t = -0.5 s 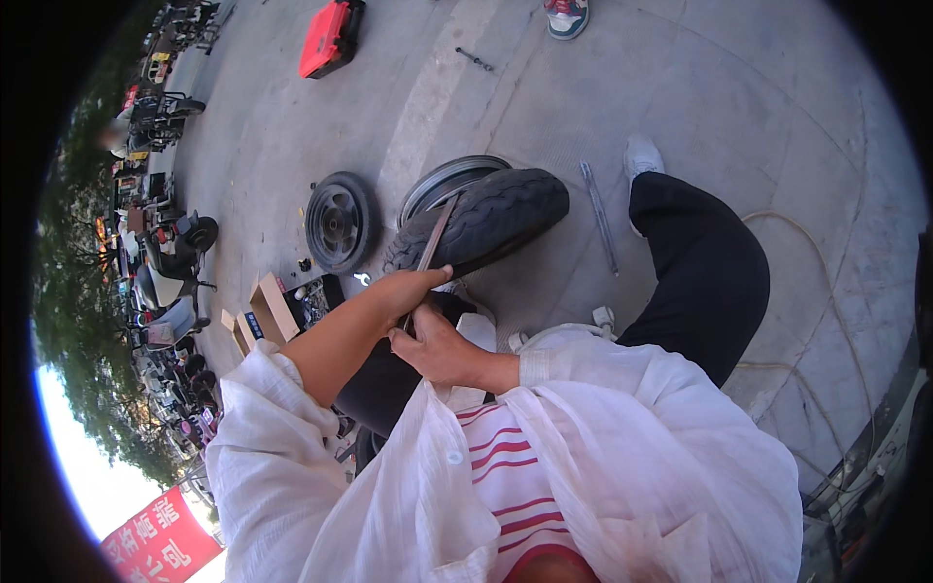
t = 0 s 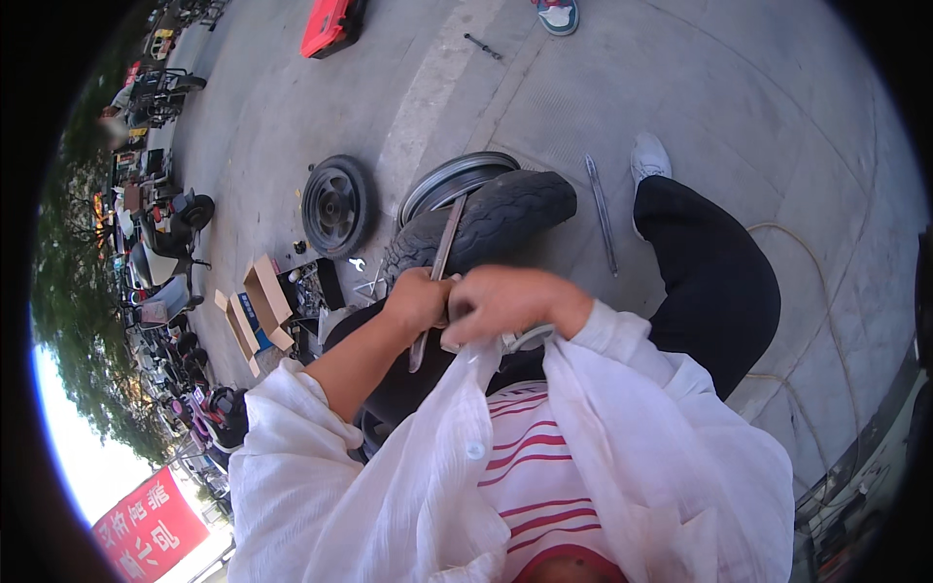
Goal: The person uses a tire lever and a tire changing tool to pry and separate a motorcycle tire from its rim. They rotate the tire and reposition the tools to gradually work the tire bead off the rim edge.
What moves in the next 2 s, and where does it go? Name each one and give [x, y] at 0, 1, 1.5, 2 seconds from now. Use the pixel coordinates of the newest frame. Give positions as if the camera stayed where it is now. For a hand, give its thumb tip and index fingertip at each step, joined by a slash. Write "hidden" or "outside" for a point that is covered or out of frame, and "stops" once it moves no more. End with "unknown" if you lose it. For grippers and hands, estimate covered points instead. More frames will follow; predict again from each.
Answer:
flat steel tire lever: [437, 274] [417, 283] [436, 283] [470, 304]
black motorcycle tire on metal rim: [478, 216] [466, 235] [460, 226] [472, 255]
left hand: [458, 278]/[449, 294] [440, 297]/[424, 311] [453, 312]/[441, 329] [491, 346]/[478, 353]
right hand: [450, 344]/[465, 329] [470, 277]/[476, 206] [471, 274]/[469, 193] [588, 204]/[601, 204]

